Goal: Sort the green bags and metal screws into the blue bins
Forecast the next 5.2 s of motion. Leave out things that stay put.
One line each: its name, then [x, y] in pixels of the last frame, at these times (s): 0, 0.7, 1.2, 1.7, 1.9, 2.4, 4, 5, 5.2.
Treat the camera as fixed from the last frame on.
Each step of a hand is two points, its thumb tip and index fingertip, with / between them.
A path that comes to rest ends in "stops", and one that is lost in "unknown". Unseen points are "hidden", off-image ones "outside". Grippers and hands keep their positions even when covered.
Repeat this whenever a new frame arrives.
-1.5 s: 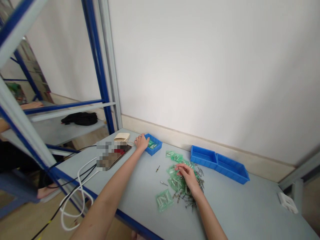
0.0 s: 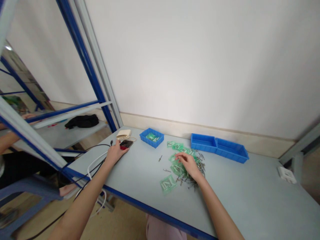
small green bag: hidden hidden [173, 161] [173, 160] [172, 155] [175, 151] [157, 137] [154, 136] [154, 136]
left hand: [128, 148]/[121, 142] [171, 151]/[174, 148] [173, 159]/[173, 153] [171, 163]/[170, 158] [171, 158]/[169, 152] [173, 153]/[171, 153] [162, 135]/[161, 135] [179, 152]/[177, 150] [177, 152]/[176, 150]
right hand: [179, 156]/[175, 156] [180, 161]/[176, 157] [178, 160]/[176, 157] [177, 160]/[175, 157] [177, 160]/[176, 154] [180, 154]/[179, 153] [179, 155]/[175, 154] [181, 152]/[180, 152] [181, 153]/[180, 151]

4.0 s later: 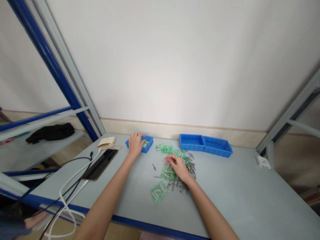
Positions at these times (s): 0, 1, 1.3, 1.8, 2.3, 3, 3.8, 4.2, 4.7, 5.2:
small green bag: [167, 149] [169, 154] [169, 155] [149, 140] [138, 141] [138, 141] [138, 141] [138, 141] hidden hidden
small green bag: [159, 148] [159, 148] [159, 148] [159, 148] [159, 148] [160, 148] [167, 157] [165, 156] [143, 142] [139, 140]
left hand: [150, 140]/[149, 140] [169, 156]/[167, 154] [167, 156]/[166, 154] [148, 141]/[146, 141] unknown
right hand: [169, 159]/[165, 159] [171, 156]/[170, 155] [171, 157]/[170, 154] [172, 155]/[169, 153] [170, 158]/[166, 157] [171, 158]/[167, 157] [174, 158]/[169, 159] [167, 159]/[167, 152] [178, 155]/[178, 147] [177, 159]/[174, 155]

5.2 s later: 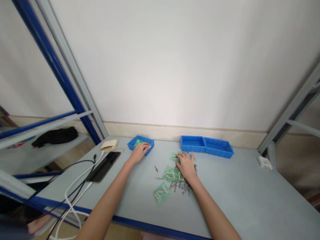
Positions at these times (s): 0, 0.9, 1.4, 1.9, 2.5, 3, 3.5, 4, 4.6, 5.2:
blue bin with green bags: [141, 145] [147, 147] stops
small green bag: [175, 157] [174, 158] [172, 156] [170, 155] [170, 156] [150, 146] [148, 147] [148, 147] [148, 147] hidden
small green bag: hidden hidden hidden hidden hidden hidden [180, 157] [174, 154] [168, 159] [154, 145]
left hand: [150, 147]/[151, 147] [142, 146]/[142, 141] [147, 148]/[148, 146] [168, 155]/[167, 151] [167, 157]/[166, 156] [147, 144]/[145, 145] [141, 146]/[139, 144] [169, 157]/[169, 156] [166, 159]/[166, 160] [152, 143]/[151, 146]
right hand: [178, 161]/[176, 157] [179, 160]/[175, 156] [176, 159]/[174, 156] [172, 158]/[172, 154] [172, 158]/[172, 155] [177, 162]/[175, 157] [181, 161]/[180, 154] [175, 156]/[173, 155] [172, 159]/[169, 159] [171, 168]/[171, 164]

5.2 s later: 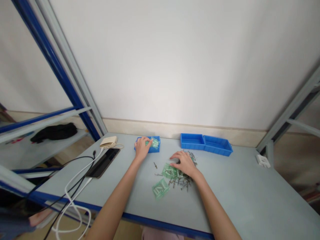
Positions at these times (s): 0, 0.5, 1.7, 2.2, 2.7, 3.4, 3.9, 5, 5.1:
small green bag: [169, 171] [168, 172] [170, 157] [145, 142] [145, 144] [145, 144] [145, 144] hidden hidden
small green bag: [178, 172] [178, 172] [178, 172] [178, 171] [176, 166] [175, 152] [174, 153] [152, 142] [152, 142]
left hand: [152, 140]/[151, 143] [152, 143]/[149, 146] [166, 154]/[166, 158] [143, 139]/[141, 142] [141, 142]/[138, 143] [173, 155]/[172, 154] [170, 153]/[170, 158] [150, 143]/[146, 142] [150, 143]/[146, 141]
right hand: [170, 165]/[170, 160] [169, 172]/[170, 166] [172, 155]/[173, 153] [177, 173]/[175, 165] [177, 169]/[175, 161] [179, 152]/[175, 149] [176, 153]/[173, 153] [181, 158]/[180, 148] [181, 158]/[180, 147]

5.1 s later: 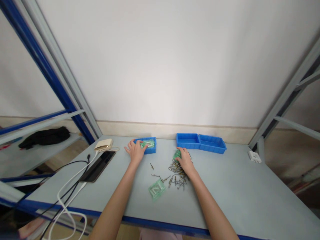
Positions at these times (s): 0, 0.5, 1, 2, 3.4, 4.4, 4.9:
small green bag: [177, 155] [175, 156] [168, 153] [148, 142] [146, 144] hidden hidden
small green bag: [157, 190] [157, 190] [157, 190] [157, 190] [168, 154] [151, 141] [147, 144]
left hand: [146, 145]/[142, 143] [149, 144]/[146, 142] [165, 157]/[164, 157] [146, 144]/[145, 150] [166, 154]/[166, 154] [153, 142]/[151, 144] [149, 144]/[146, 149]
right hand: [178, 158]/[176, 148] [175, 154]/[175, 146] [171, 153]/[170, 149] [161, 173]/[159, 167] [172, 152]/[171, 154] [168, 156]/[167, 153] [166, 161]/[162, 161]

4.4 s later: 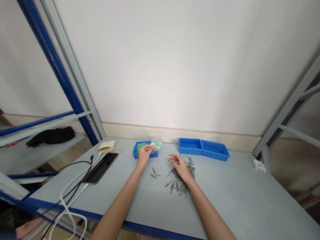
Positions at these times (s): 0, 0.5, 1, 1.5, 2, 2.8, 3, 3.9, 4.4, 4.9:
blue bin with green bags: [146, 150] [146, 150] [146, 150] [147, 150] [150, 144] stops
metal screw: [154, 176] [154, 176] [154, 176] [157, 178] [159, 170] [167, 162] [167, 161] [167, 160] [186, 138] hidden
left hand: [156, 146]/[154, 147] [152, 147]/[149, 152] [147, 149]/[145, 147] [144, 154]/[145, 147] [147, 148]/[147, 141] [166, 161]/[165, 167] [165, 161]/[164, 167] [165, 160]/[161, 169] [159, 156]/[158, 165] [160, 156]/[159, 165]
right hand: [171, 160]/[169, 157] [168, 165]/[164, 165] [163, 173]/[160, 170] [160, 177]/[160, 176] [162, 170]/[162, 171] [169, 161]/[169, 167] [170, 160]/[170, 167] [169, 160]/[170, 168] [187, 138]/[187, 144] [181, 149]/[179, 147]

